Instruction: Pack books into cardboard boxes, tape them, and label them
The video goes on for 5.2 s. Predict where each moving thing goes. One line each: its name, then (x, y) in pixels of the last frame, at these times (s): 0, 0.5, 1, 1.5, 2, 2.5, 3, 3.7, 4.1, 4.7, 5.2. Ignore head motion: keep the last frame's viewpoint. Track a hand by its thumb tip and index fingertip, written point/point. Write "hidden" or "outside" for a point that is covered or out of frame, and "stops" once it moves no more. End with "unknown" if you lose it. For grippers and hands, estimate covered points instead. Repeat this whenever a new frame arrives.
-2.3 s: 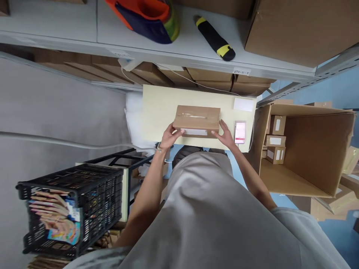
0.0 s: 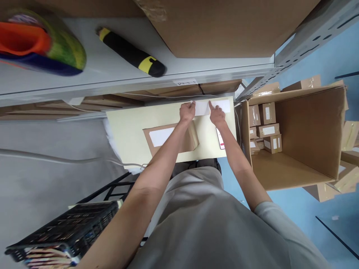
white adhesive label: (202, 108) (202, 109) (203, 109) (199, 113) (165, 139) (71, 188) outside outside outside outside outside
left hand: (195, 101)/(192, 109) (194, 105)/(193, 112) (194, 108)/(196, 114) (192, 111)/(189, 120) (151, 144)/(157, 143) (66, 210)/(90, 199) outside/(10, 227) outside outside outside outside
right hand: (209, 113)/(209, 99) (211, 113)/(210, 101) (213, 114)/(210, 100) (212, 113)/(210, 101) (196, 122)/(191, 129) (75, 207)/(109, 184) outside/(31, 234) outside outside outside outside

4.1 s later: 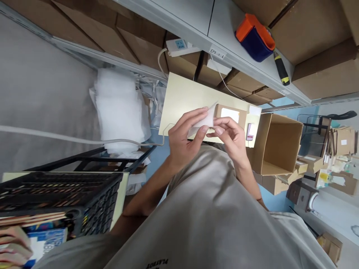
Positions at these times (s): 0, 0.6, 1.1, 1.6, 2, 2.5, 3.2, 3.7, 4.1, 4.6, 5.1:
white adhesive label: (205, 119) (198, 123) (199, 122) (195, 117) (132, 123) (132, 125) (208, 111) (240, 115) (247, 124) (240, 131) (237, 129)
label backing paper: hidden hidden hidden (200, 123) (199, 102) (143, 64) hidden hidden hidden hidden hidden
left hand: (209, 127)/(209, 114) (204, 130)/(205, 117) (202, 124)/(205, 120) (190, 107)/(192, 113) (105, 126)/(115, 131) (117, 131)/(128, 136) (200, 109)/(199, 114) (237, 114)/(233, 118) (242, 120)/(237, 121) (240, 130)/(232, 132) (235, 129)/(229, 131)
right hand: (214, 127)/(210, 125) (204, 125)/(203, 128) (203, 122)/(202, 127) (203, 121)/(202, 126) (203, 94)/(207, 100) (158, 77)/(155, 74) (212, 124)/(211, 125) (240, 125)/(238, 126) (254, 128)/(251, 129) (247, 132)/(244, 133) (250, 124)/(247, 125)

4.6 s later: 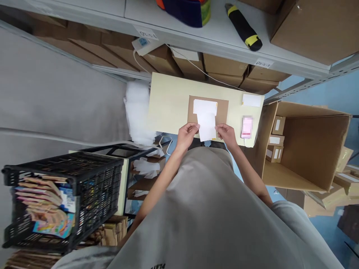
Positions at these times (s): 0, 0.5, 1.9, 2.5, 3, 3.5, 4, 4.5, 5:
white adhesive label: (207, 126) (200, 123) (200, 119) (204, 103) (205, 108) stops
left hand: (202, 124)/(198, 127) (193, 123)/(192, 126) (190, 112)/(191, 112) (193, 102)/(192, 104) (195, 107)/(194, 108) (194, 108)/(193, 109) (194, 108)/(194, 109) (197, 110)/(194, 109) (201, 107)/(194, 108)
right hand: (214, 126)/(216, 129) (214, 115)/(214, 118) (206, 123)/(213, 127) (214, 102)/(218, 107) (215, 108)/(218, 111) (215, 109)/(217, 111) (216, 108)/(217, 111) (216, 110)/(217, 111) (214, 104)/(218, 111)

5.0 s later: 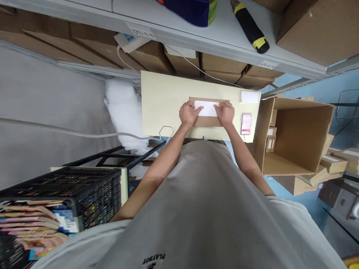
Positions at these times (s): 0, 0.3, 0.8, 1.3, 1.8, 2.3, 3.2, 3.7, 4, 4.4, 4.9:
small taped cardboard box: (208, 113) (208, 113) (208, 113) (208, 113) (208, 113) (208, 113) (208, 113) (208, 113) (209, 113) (212, 113) (215, 119)
white adhesive label: (206, 108) (207, 109) (207, 108) (207, 108) (207, 108) (207, 108) (207, 108) (207, 108) (207, 109) (210, 100) (213, 108)
left hand: (201, 107)/(194, 109) (199, 104)/(194, 110) (211, 114)/(210, 102) (208, 116)/(207, 105) (208, 116)/(202, 103) (207, 118)/(202, 104) (208, 119)/(205, 106) (207, 124)/(207, 112) (198, 127)/(187, 117) (193, 119)/(188, 112) (200, 118)/(194, 116)
right hand: (214, 104)/(218, 110) (217, 102)/(219, 108) (207, 112)/(209, 101) (212, 111)/(215, 101) (215, 112)/(216, 102) (216, 111)/(217, 101) (215, 111)/(217, 102) (220, 113)/(221, 104) (227, 127)/(230, 120) (231, 119)/(231, 113) (232, 118)/(233, 115)

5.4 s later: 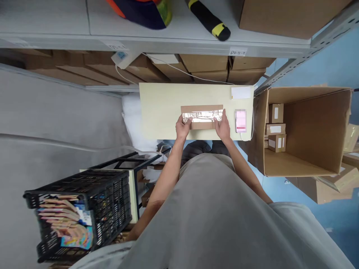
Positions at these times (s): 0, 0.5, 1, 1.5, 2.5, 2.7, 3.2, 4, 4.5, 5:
small taped cardboard box: (203, 117) (204, 133) (258, 180) (289, 177) (324, 152) (306, 152) (276, 146) (265, 141) (274, 143) (288, 125)
white adhesive label: (198, 112) (201, 119) (263, 169) (298, 168) (318, 143) (303, 143) (274, 140) (264, 138) (273, 138) (280, 131)
left hand: (191, 117)/(189, 114) (195, 140)/(186, 128) (249, 190)/(244, 167) (284, 189)/(291, 172) unknown
right hand: (215, 117)/(224, 109) (211, 134)/(231, 125) (274, 194)/(276, 183) (293, 193)/(286, 187) (336, 155)/(338, 153) (314, 152)/(316, 152) (280, 148)/(279, 148) (269, 148)/(269, 148) (278, 150)/(278, 150) (288, 135)/(287, 135)

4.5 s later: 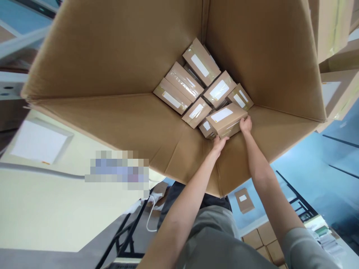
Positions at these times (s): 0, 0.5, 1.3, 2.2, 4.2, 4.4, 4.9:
small taped cardboard box: (227, 120) (222, 84) (172, 104) hidden hidden hidden hidden
white adhesive label: (222, 115) (213, 111) (170, 93) hidden hidden hidden hidden
left hand: (229, 137)/(225, 133) (216, 94)/(206, 80) (156, 217)/(157, 199) outside unknown
right hand: (242, 118)/(244, 115) (238, 95)/(239, 92) (212, 149)/(216, 130) outside outside outside outside

